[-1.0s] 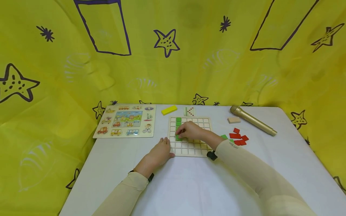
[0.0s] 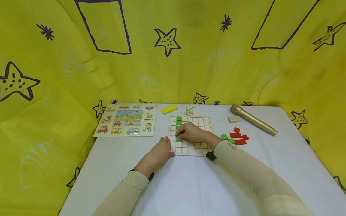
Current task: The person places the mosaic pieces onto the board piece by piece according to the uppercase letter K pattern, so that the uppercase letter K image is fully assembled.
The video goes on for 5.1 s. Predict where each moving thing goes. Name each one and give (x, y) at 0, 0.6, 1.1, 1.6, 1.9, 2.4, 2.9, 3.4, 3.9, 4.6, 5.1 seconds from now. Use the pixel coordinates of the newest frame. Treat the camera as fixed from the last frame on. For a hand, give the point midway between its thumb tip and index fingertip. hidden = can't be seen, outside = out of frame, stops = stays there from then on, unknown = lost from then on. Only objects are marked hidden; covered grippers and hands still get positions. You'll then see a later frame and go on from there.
green square mosaic tile: (224, 137) (224, 137) (224, 137) (224, 137) (224, 137) (224, 137) (224, 137) (224, 137) (224, 136) (218, 132) (208, 130)
right hand: (179, 138) (187, 133) (196, 132) (205, 132) (208, 132) (217, 133) (223, 135) (226, 136) (227, 137) (221, 132) (211, 130)

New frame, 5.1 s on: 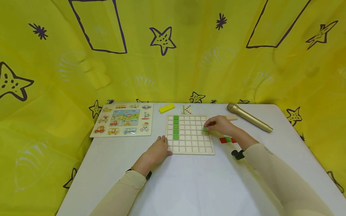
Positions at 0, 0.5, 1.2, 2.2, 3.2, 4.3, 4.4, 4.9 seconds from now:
green square mosaic tile: (205, 129) (197, 130) (190, 132) (178, 139) (175, 143) stops
right hand: (208, 129) (200, 130) (192, 131) (181, 138) (177, 142) (187, 137) (189, 137) (197, 136)

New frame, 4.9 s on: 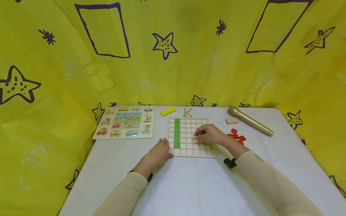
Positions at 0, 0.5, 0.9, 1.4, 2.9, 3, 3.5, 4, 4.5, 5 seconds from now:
green square mosaic tile: hidden hidden hidden hidden (229, 142) (230, 142) (225, 140) (217, 137) (206, 137) (198, 138)
right hand: (198, 138) (206, 137) (212, 138) (220, 139) (230, 143) (230, 143) (227, 140) (219, 137) (209, 137) (200, 138)

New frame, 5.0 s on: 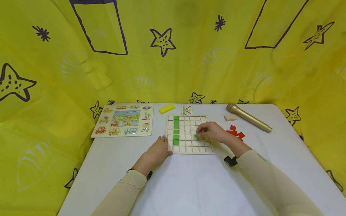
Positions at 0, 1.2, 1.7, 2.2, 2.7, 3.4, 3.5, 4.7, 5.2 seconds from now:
green square mosaic tile: (197, 136) (183, 140) (179, 143) (176, 147) stops
right hand: (199, 136) (186, 140) (181, 143) (178, 146) (177, 148) (180, 145) (181, 144) (202, 138) (211, 136)

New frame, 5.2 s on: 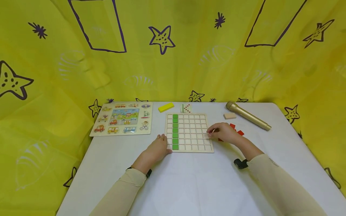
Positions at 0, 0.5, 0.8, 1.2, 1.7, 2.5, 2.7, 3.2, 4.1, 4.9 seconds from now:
red square mosaic tile: (221, 138) (221, 138) (221, 138) (221, 138) (220, 139) (204, 131) (200, 130) (192, 129) (182, 130) (181, 130)
right hand: (211, 135) (218, 137) (221, 138) (221, 138) (221, 138) (206, 131) (202, 130) (193, 129) (183, 129) (182, 130)

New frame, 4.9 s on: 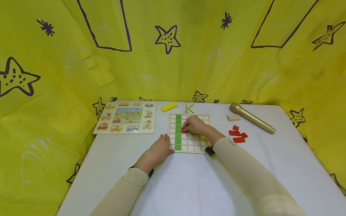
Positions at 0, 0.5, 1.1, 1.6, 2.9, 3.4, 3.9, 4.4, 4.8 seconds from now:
right hand: (185, 130) (186, 128) (195, 127) (202, 127) (222, 130) (227, 131) (232, 132) stops

